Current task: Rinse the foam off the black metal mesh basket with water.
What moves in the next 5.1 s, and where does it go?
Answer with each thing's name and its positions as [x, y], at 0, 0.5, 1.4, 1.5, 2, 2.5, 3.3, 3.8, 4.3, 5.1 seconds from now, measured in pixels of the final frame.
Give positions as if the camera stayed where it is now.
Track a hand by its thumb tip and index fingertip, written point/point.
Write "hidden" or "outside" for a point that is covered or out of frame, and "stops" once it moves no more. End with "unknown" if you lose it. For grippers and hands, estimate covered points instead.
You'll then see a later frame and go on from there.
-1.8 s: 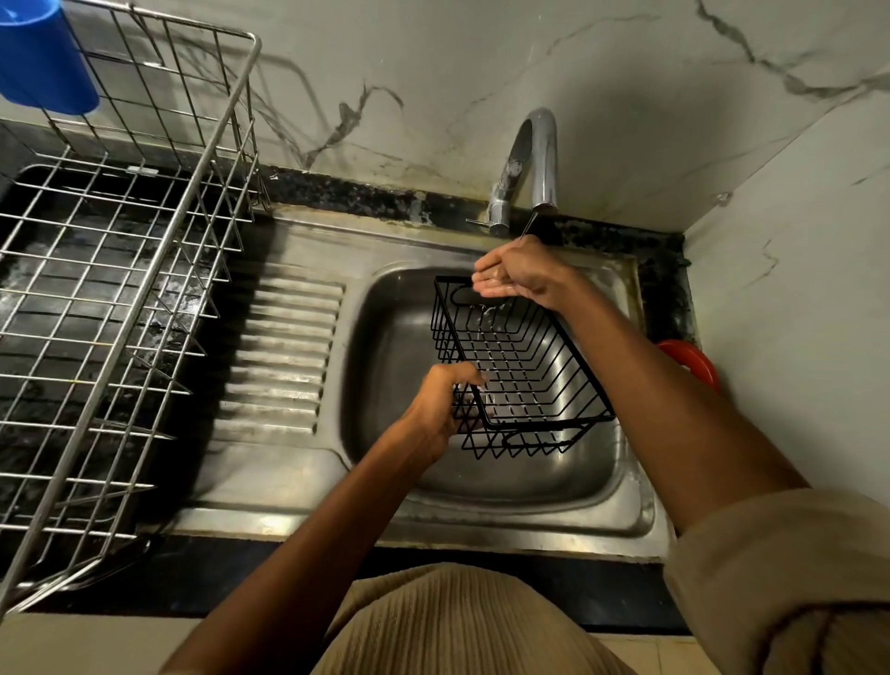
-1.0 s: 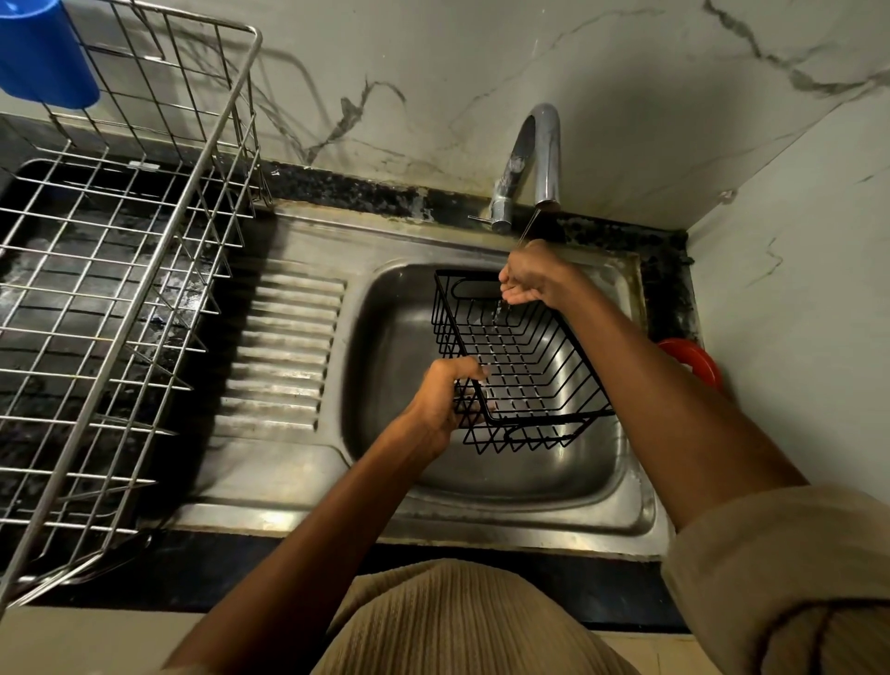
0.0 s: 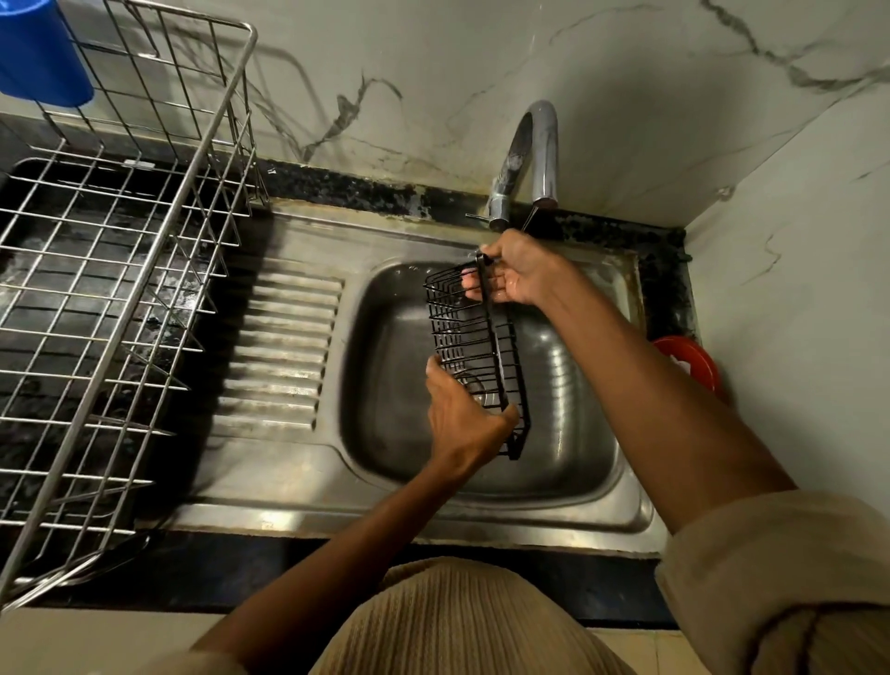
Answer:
black wire mesh basket: [477, 355] [484, 329] [487, 336] [488, 339] [476, 360] [489, 336] [496, 326] [497, 314] stops
left hand: [522, 407]/[444, 354] [468, 365]/[449, 333] [474, 293]/[472, 313] [477, 295]/[476, 315] [455, 283]/[456, 306] [477, 283]/[489, 300] [485, 260]/[511, 268] [483, 243]/[518, 269] [484, 250]/[519, 265] [475, 253]/[516, 288]
right hand: [487, 256]/[471, 263] [493, 254]/[484, 271] [460, 259]/[499, 282] [460, 254]/[485, 286] [462, 254]/[473, 291] [502, 238]/[492, 233] [529, 259]/[501, 260] [532, 267]/[506, 273] [532, 255]/[512, 256] [530, 256]/[507, 259]

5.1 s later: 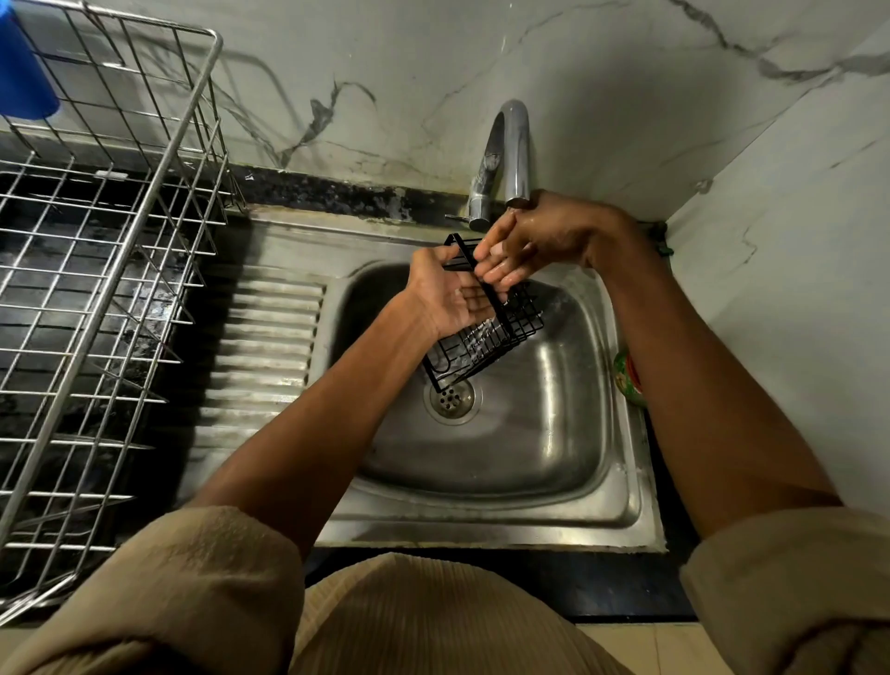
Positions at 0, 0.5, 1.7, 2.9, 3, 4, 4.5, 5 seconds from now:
black wire mesh basket: [478, 317] [485, 324] [446, 322] [423, 309] [423, 308] [459, 320] stops
left hand: [454, 254]/[497, 288] [454, 239]/[510, 266] [415, 305]/[428, 287] [419, 293]/[427, 274] [417, 293]/[425, 273] [431, 308]/[444, 293] [436, 313]/[444, 303] [437, 315]/[446, 306]
right hand: [507, 256]/[485, 259] [497, 266]/[467, 259] [517, 267]/[487, 269] [513, 251]/[490, 250] [516, 253]/[490, 252] [512, 254]/[480, 249] [507, 253]/[482, 237] [512, 251]/[487, 250]

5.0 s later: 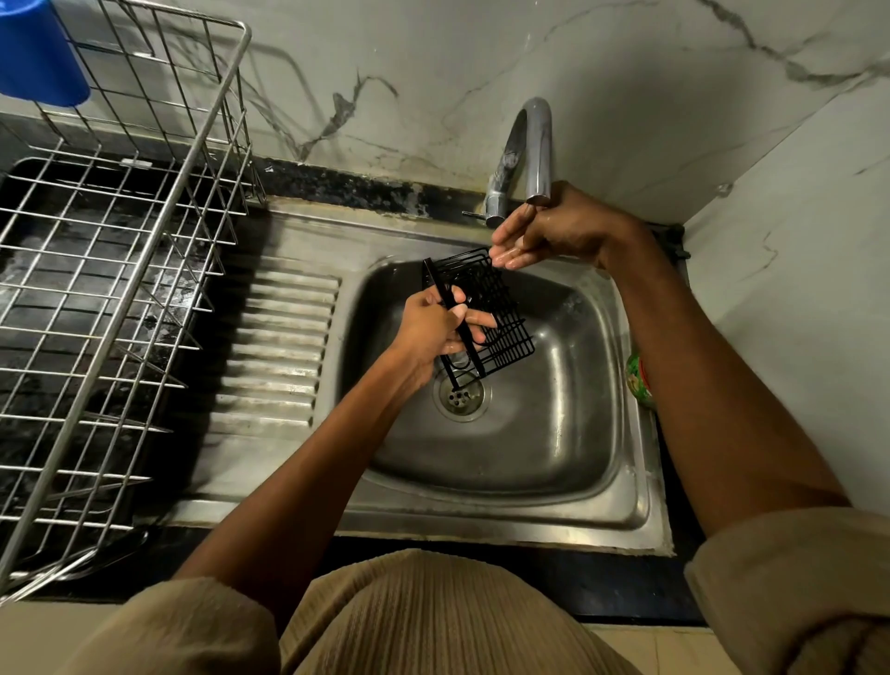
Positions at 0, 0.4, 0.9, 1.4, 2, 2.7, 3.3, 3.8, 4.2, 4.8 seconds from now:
black wire mesh basket: [478, 316] [476, 319] [485, 330] [483, 332] [473, 330] [487, 333] [453, 352] [448, 340] [451, 338] [459, 328]
left hand: [452, 311]/[462, 302] [447, 313]/[457, 304] [451, 315]/[465, 307] [452, 311]/[467, 308] [498, 333]/[515, 301] [397, 348]/[373, 322] [425, 311]/[408, 326] [477, 305]/[422, 291] [485, 291]/[417, 265] [490, 330]/[465, 276]
right hand: [530, 249]/[504, 247] [525, 252]/[501, 246] [522, 260]/[495, 249] [521, 257]/[501, 251] [473, 274]/[488, 276] [558, 260]/[530, 277] [503, 265]/[482, 257] [506, 271]/[478, 265] [504, 260]/[482, 248] [511, 266]/[485, 260]

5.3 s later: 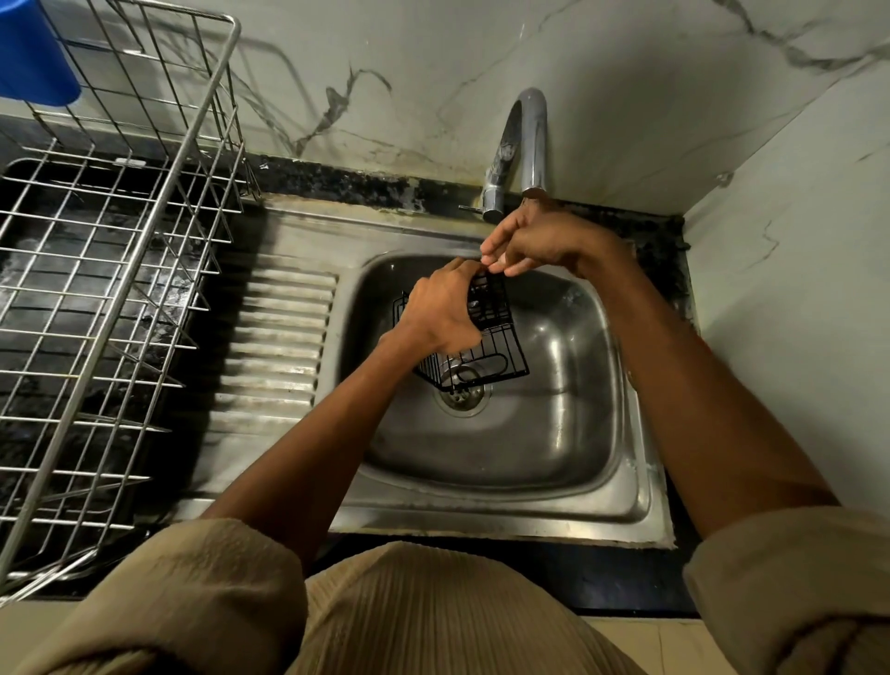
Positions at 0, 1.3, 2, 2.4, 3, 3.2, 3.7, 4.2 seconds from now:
black wire mesh basket: [463, 331] [469, 339] [447, 322] [452, 325] [460, 339] [458, 345] [472, 324] [458, 318]
left hand: [473, 334]/[481, 269] [415, 285]/[439, 282] [399, 298]/[422, 288] [409, 307]/[432, 297] [446, 308]/[474, 306] [450, 291]/[477, 295] [453, 277]/[472, 289] [443, 321]/[440, 296]
right hand: [505, 265]/[483, 256] [444, 328]/[490, 297] [477, 233]/[465, 247] [488, 241]/[479, 260] [494, 246]/[481, 251] [500, 255]/[480, 256] [507, 254]/[488, 258] [512, 247]/[484, 248]

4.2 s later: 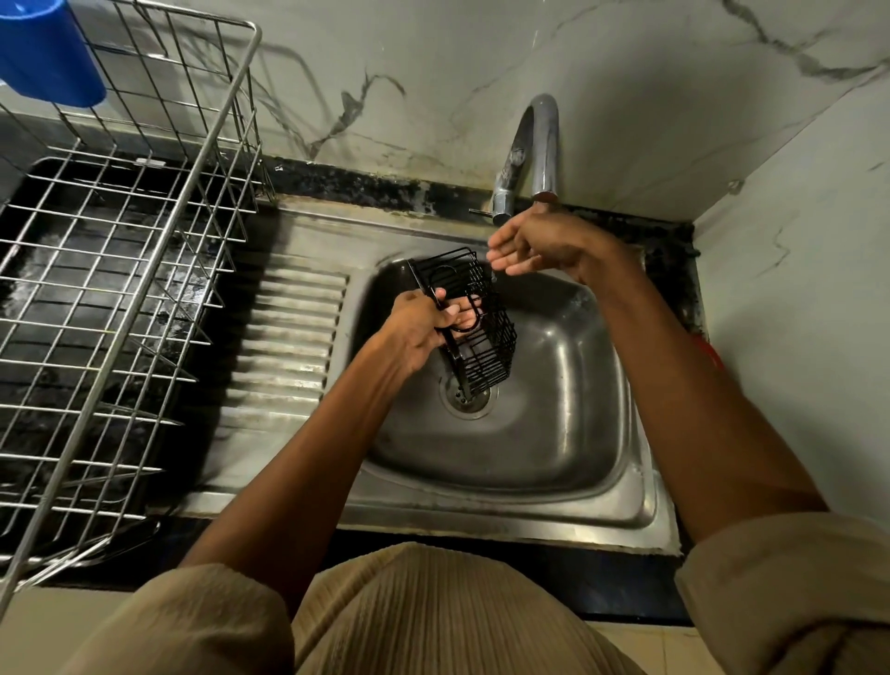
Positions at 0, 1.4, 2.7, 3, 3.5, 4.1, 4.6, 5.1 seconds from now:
black wire mesh basket: [466, 320] [475, 320] [453, 304] [456, 312] [460, 317] [496, 339] [499, 336] [491, 314]
left hand: [451, 322]/[449, 297] [466, 302]/[473, 287] [454, 269]/[466, 271] [461, 244]/[479, 254] [443, 313]/[418, 278] [444, 276]/[463, 316] [444, 277]/[476, 303] [436, 259]/[467, 284]
right hand: [522, 250]/[494, 251] [529, 243]/[497, 240] [510, 274]/[508, 265] [469, 298]/[479, 241] [520, 268]/[473, 225] [488, 276]/[466, 259] [482, 292]/[461, 263] [486, 306]/[456, 286]

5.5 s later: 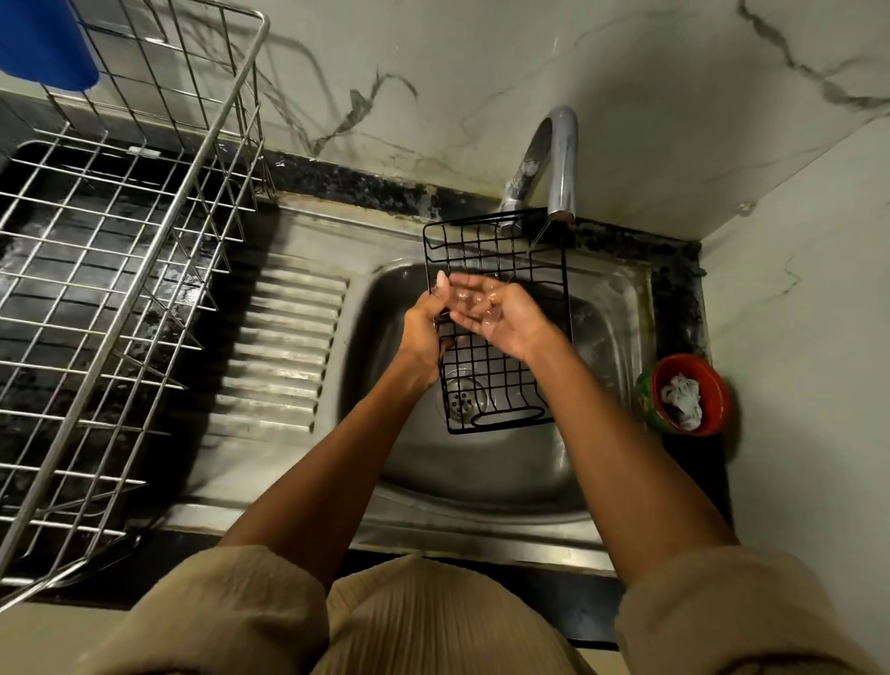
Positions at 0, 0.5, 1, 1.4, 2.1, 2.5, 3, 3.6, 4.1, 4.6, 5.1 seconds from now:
black wire mesh basket: [498, 323] [478, 286] [455, 304] [474, 347] [451, 331] [470, 340] [479, 404] [489, 375] [475, 348] [475, 360] [485, 369]
left hand: [441, 278]/[463, 293] [408, 279]/[444, 287] [411, 296]/[433, 319] [448, 313]/[403, 336] [438, 298]/[372, 327] [425, 334]/[428, 329] [484, 337]/[484, 346] [450, 332]/[451, 335] [404, 331]/[409, 335] [443, 313]/[429, 323] [464, 319]/[425, 316]
right hand: [475, 316]/[448, 285] [488, 346]/[457, 336] [497, 301]/[479, 294] [509, 281]/[486, 257] [521, 283]/[497, 272] [528, 278]/[521, 263] [509, 301]/[477, 288] [545, 269]/[529, 286] [572, 303]/[552, 313] [505, 274]/[472, 263] [510, 279]/[475, 261]

